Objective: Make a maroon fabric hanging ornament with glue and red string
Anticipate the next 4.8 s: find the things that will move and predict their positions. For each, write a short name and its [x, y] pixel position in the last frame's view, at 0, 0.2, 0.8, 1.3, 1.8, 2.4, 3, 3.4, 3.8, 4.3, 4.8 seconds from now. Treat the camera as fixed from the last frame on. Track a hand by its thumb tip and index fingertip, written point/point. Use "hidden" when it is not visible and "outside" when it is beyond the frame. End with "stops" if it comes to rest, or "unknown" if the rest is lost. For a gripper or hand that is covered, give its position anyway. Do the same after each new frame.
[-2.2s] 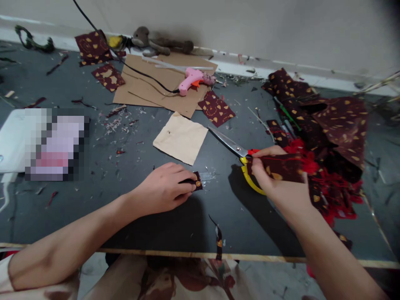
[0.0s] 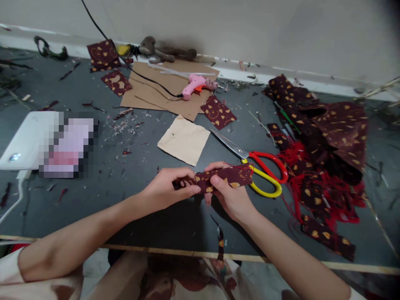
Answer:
maroon fabric strip with red string: [224, 178] [212, 172] [198, 202] [200, 202] [203, 185] [204, 184] [212, 179] [259, 148] [256, 146] [228, 157] [225, 181]
left hand: [199, 187]/[196, 187] [191, 173]/[186, 177] [197, 201]/[213, 196] [199, 215]/[213, 207] [182, 178]/[201, 173] [181, 161]/[178, 170] [184, 165]/[183, 175] [175, 150]/[170, 153] [201, 200]/[208, 187] [196, 186]/[194, 184] [196, 190]/[198, 184]
right hand: [210, 176]/[206, 171] [223, 169]/[218, 167] [208, 189]/[199, 185] [208, 186]/[200, 182] [207, 190]/[202, 194] [213, 193]/[217, 196] [224, 190]/[229, 193] [258, 165]/[259, 165] [258, 161]/[260, 159] [235, 168]/[228, 150] [223, 177]/[215, 174]

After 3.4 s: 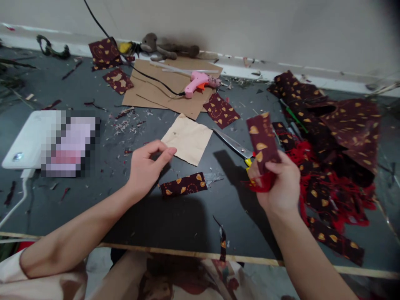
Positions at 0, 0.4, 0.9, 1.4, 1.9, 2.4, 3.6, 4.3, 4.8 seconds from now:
maroon fabric strip with red string: [264, 148] [261, 146] [232, 157] [228, 182] [227, 182] [242, 186] [192, 209] [278, 155] [278, 155]
left hand: [176, 149]/[171, 153] [203, 201]/[210, 187] [198, 187]/[195, 185] [198, 190]/[200, 184] [198, 189]/[199, 184] [198, 190]/[199, 185] [187, 167]/[199, 182] [195, 180]/[198, 180] [195, 181]/[199, 179]
right hand: [262, 166]/[264, 165] [262, 161]/[264, 160] [238, 168]/[231, 150] [226, 178]/[218, 174] [226, 177]/[218, 174] [243, 180]/[234, 178] [196, 221]/[204, 239] [202, 200]/[202, 174] [215, 215]/[214, 193]

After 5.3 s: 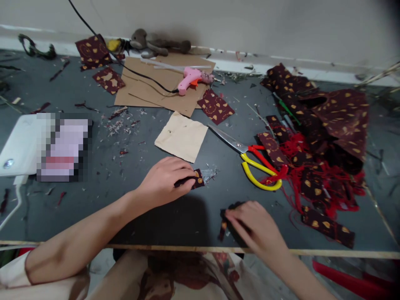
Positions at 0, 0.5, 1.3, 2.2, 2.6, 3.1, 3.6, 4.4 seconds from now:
folded maroon fabric strip: [191, 180] [183, 184] [221, 171] [231, 173] [243, 171] [305, 151] [188, 189] [187, 194]
red and yellow handled scissors: [244, 151] [244, 151] [244, 151] [244, 151] [244, 151] [244, 151] [243, 150] [251, 144]
thin maroon fabric scrap: [223, 227] [225, 200] [229, 153] stops
left hand: [193, 178]/[196, 176] [178, 171]/[186, 173] [167, 225]/[190, 201] [186, 205]/[194, 191] [188, 203]/[195, 191] [197, 204]/[210, 190] [191, 173]/[202, 162] [193, 178]/[197, 143]
right hand: [235, 213]/[229, 215] [214, 170]/[213, 164] [225, 179]/[219, 160] [237, 168]/[235, 162] [252, 168]/[249, 160] [298, 166]/[311, 156] [254, 174]/[250, 165] [258, 154]/[253, 143]

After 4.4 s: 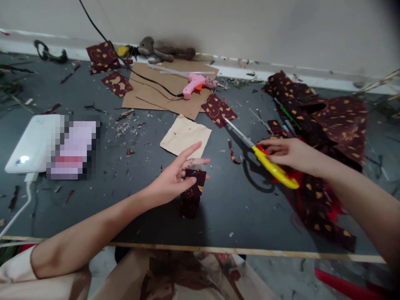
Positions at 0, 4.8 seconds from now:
folded maroon fabric strip: [193, 193] [192, 204]
left hand: [198, 178]/[202, 145] [196, 192]/[216, 170]

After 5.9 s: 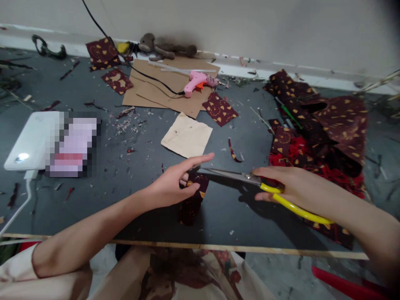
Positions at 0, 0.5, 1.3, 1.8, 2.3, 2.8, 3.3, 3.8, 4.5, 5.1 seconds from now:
folded maroon fabric strip: [193, 198] [197, 193] [196, 203] [204, 189] [207, 177] [200, 186] [200, 192] [197, 191] [189, 188] [186, 189]
red and yellow handled scissors: [251, 178] [248, 168] [251, 170] [251, 170] [251, 170] [251, 170] [251, 170] [251, 170] [255, 165] [250, 182]
left hand: [197, 186]/[214, 158] [200, 182]/[196, 138] [205, 189]/[204, 145] [202, 179]/[206, 171] [192, 164]/[199, 151] [198, 173]/[207, 167] [196, 176]/[208, 168] [206, 178]/[211, 170] [205, 173]/[208, 178] [203, 175]/[205, 182]
right hand: [254, 193]/[250, 179] [249, 168]/[240, 160] [209, 166]/[201, 168] [260, 145]/[250, 144] [201, 178]/[198, 172] [207, 171]/[207, 169] [205, 173]/[206, 172] [207, 173]/[204, 170] [262, 173]/[254, 161] [248, 198]/[245, 182]

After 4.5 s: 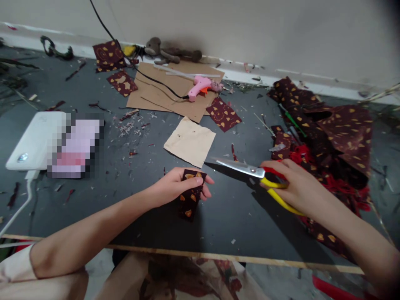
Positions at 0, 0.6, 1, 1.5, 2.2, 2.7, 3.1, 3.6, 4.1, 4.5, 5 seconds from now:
folded maroon fabric strip: [191, 195] [188, 195] [190, 197] [191, 198] [191, 201] stops
red and yellow handled scissors: [258, 172] [253, 190] [251, 190] [249, 192] [242, 193] [244, 193] [245, 193] [243, 194] [238, 192] stops
left hand: [208, 180]/[211, 184] [207, 182]/[208, 188] [207, 187]/[212, 192] [207, 189]/[209, 200] [207, 191]/[208, 202] [207, 191]/[211, 200] [208, 192]/[212, 199] [209, 194]/[212, 203] [209, 195]/[213, 204] [208, 193]/[212, 202] [210, 193]/[214, 199]
right hand: [266, 181]/[257, 167] [251, 206]/[247, 189] [249, 208]/[245, 190] [246, 215]/[244, 192] [240, 220]/[241, 194] [241, 218]/[244, 194] [242, 215]/[244, 191] [242, 225]/[239, 191] [237, 222]/[237, 190] [236, 220]/[240, 193] [238, 213]/[246, 193]

